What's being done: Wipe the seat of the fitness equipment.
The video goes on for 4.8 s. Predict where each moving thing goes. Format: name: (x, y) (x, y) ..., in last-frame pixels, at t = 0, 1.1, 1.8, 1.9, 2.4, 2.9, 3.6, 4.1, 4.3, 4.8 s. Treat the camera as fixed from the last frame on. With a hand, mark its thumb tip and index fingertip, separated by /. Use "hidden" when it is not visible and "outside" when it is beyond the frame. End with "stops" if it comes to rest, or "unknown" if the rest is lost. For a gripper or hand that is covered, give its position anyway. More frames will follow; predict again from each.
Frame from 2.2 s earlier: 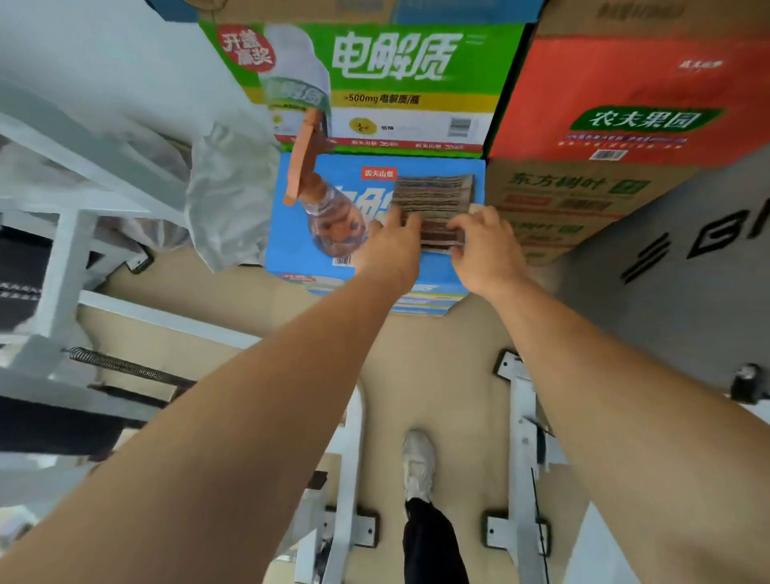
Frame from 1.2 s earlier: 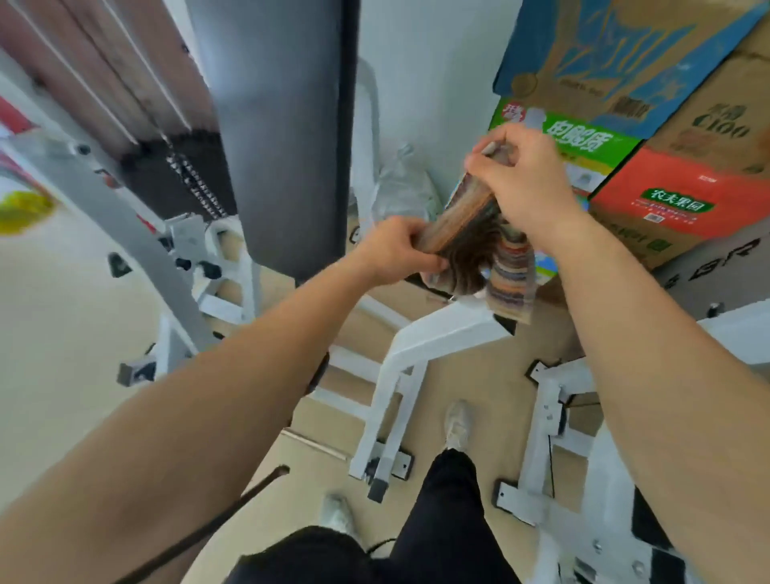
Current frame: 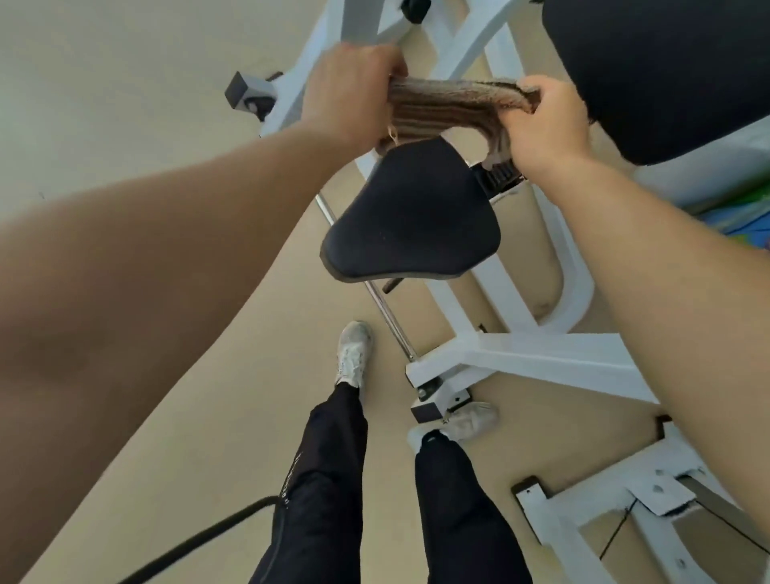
striped brown rag: (451, 111) (431, 177) (429, 202) (417, 227) (470, 220) (446, 181) (457, 210) (437, 178) (424, 170) (476, 243)
left hand: (384, 89)/(397, 69) (418, 177)/(420, 148) (418, 215)/(414, 184) (401, 251)/(398, 217) (467, 222)/(470, 194) (443, 168)/(439, 138) (452, 210)/(459, 182) (445, 150)/(440, 138) (432, 143)/(421, 135) (487, 233)/(495, 219)
right hand: (506, 103)/(497, 112) (425, 187)/(445, 165) (427, 220)/(452, 200) (409, 257)/(434, 234) (472, 234)/(495, 222) (450, 181)/(466, 162) (456, 220)/(473, 200) (447, 157)/(459, 143) (436, 150)/(446, 132) (482, 243)/(503, 231)

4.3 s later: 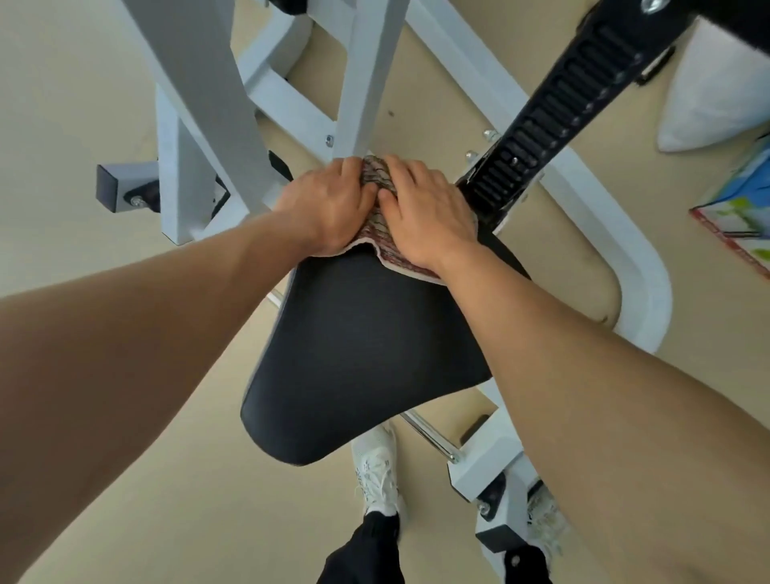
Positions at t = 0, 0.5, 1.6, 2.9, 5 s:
striped brown rag: (378, 223) (500, 312) (336, 229) (305, 350) (386, 394)
left hand: (375, 179)/(355, 170) (514, 293)/(516, 259) (308, 203)/(328, 199) (260, 329)/(299, 323) (361, 427)/(399, 376)
right hand: (385, 188)/(391, 153) (510, 310)/(536, 276) (331, 198)/(333, 168) (270, 296)/(299, 290) unknown

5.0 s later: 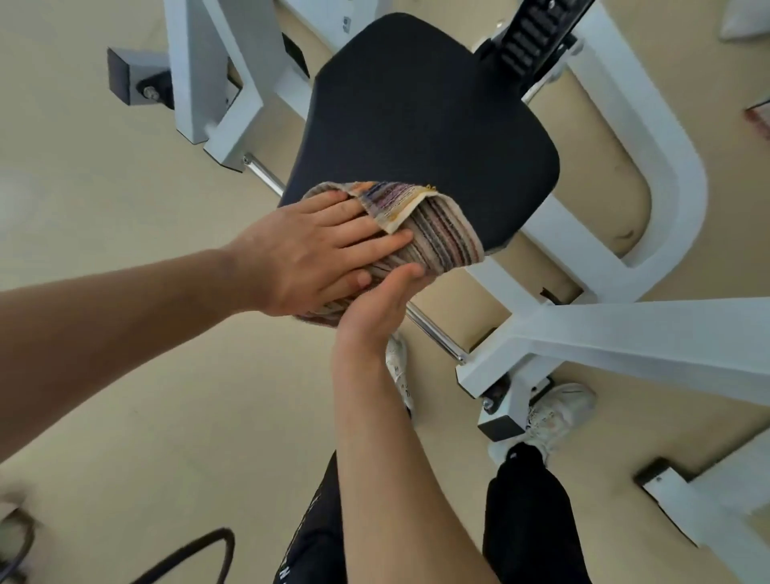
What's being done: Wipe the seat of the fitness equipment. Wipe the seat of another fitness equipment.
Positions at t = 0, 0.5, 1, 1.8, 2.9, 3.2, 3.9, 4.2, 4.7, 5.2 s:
striped brown rag: (397, 241) (405, 228) (504, 175) (460, 200) hidden hidden hidden hidden hidden hidden
left hand: (372, 270)/(410, 226) (388, 248)/(420, 206) (535, 144)/(534, 107) (432, 231)/(449, 172) unknown

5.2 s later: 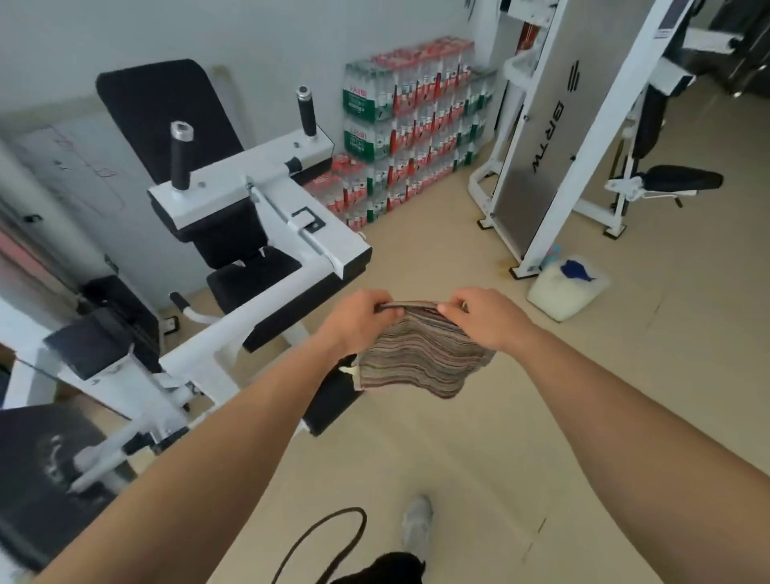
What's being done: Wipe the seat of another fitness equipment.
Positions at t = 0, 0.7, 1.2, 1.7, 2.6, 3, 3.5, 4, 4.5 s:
striped brown rag: (417, 349) (450, 179) (412, 143) (334, 126) (267, 190) (218, 240) (251, 276) (262, 279) (308, 265)
left hand: (400, 310)/(395, 320) (434, 167)/(428, 177) (391, 140)/(389, 147) (325, 133)/(325, 138) (266, 207)/(260, 206) (248, 249)/(243, 250) (256, 271)/(252, 284) (266, 277)/(256, 291) (316, 263)/(314, 272)
right hand: (438, 305)/(450, 318) (459, 165)/(468, 163) (416, 130)/(420, 127) (341, 115)/(337, 120) (247, 180)/(246, 182) (225, 233)/(223, 234) (246, 275)/(230, 284) (261, 277)/(240, 284) (308, 263)/(292, 274)

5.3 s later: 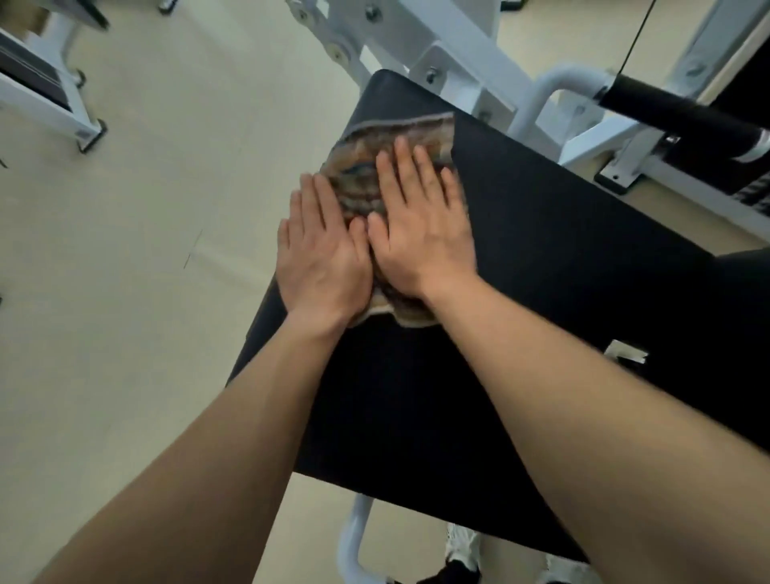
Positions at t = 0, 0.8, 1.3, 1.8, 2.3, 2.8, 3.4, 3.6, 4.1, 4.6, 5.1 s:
striped brown rag: (383, 217) (455, 396) (521, 203) (440, 118) (459, 117) (471, 148) (721, 259) (676, 243) (632, 220) (588, 197) (406, 69)
left hand: (353, 219)/(314, 181) (422, 399)/(417, 341) (519, 210)/(492, 159) (439, 85)/(421, 117) (437, 91)/(422, 108) (449, 101)/(433, 118) (707, 230)/(667, 241) (680, 209)/(638, 212) (749, 288)/(728, 296) (584, 156)/(554, 174) (377, 41)/(380, 60)
right hand: (375, 212)/(391, 155) (471, 397)/(526, 360) (553, 174)/(566, 170) (441, 79)/(454, 52) (478, 108)/(480, 121) (477, 127)/(490, 132) (722, 260)/(703, 274) (674, 221)/(655, 248) (744, 286)/(726, 306) (593, 189)/(571, 196) (416, 75)/(413, 84)

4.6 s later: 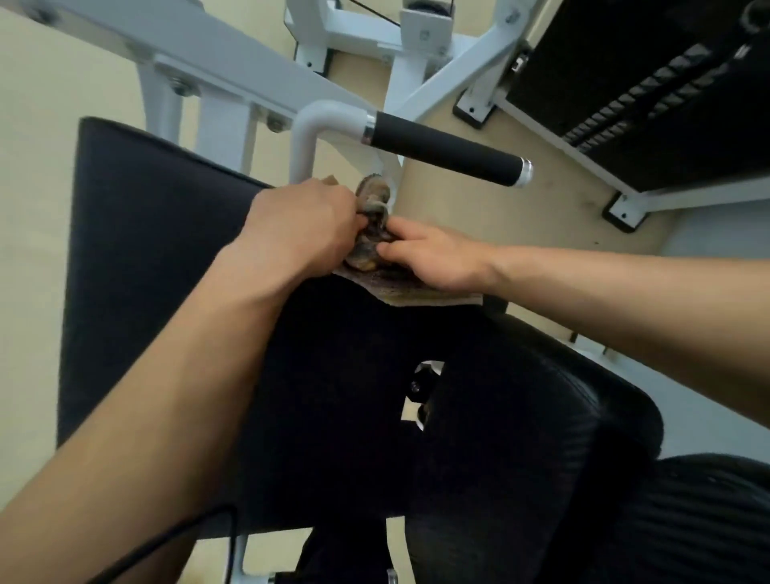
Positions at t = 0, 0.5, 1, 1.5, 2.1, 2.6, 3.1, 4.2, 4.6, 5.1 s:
striped brown rag: (375, 247) (119, 116) (252, 155) (141, 154) (484, 274) (498, 285) (497, 285) (323, 391) (353, 509) (327, 504)
left hand: (362, 208)/(345, 217) (57, 74)/(83, 89) (254, 170)/(266, 158) (118, 108)/(133, 128) (476, 251)/(460, 261) (490, 260)/(482, 264) (498, 261)/(480, 267) (286, 417)/(307, 387) (341, 536)/(337, 512) (307, 528)/(317, 488)
right hand: (373, 247)/(364, 241) (123, 146)/(133, 142) (286, 198)/(284, 203) (140, 138)/(148, 136) (491, 270)/(482, 280) (497, 250)/(484, 268) (502, 265)/(493, 283) (338, 458)/(368, 415) (386, 552)/(404, 529) (306, 552)/(345, 518)

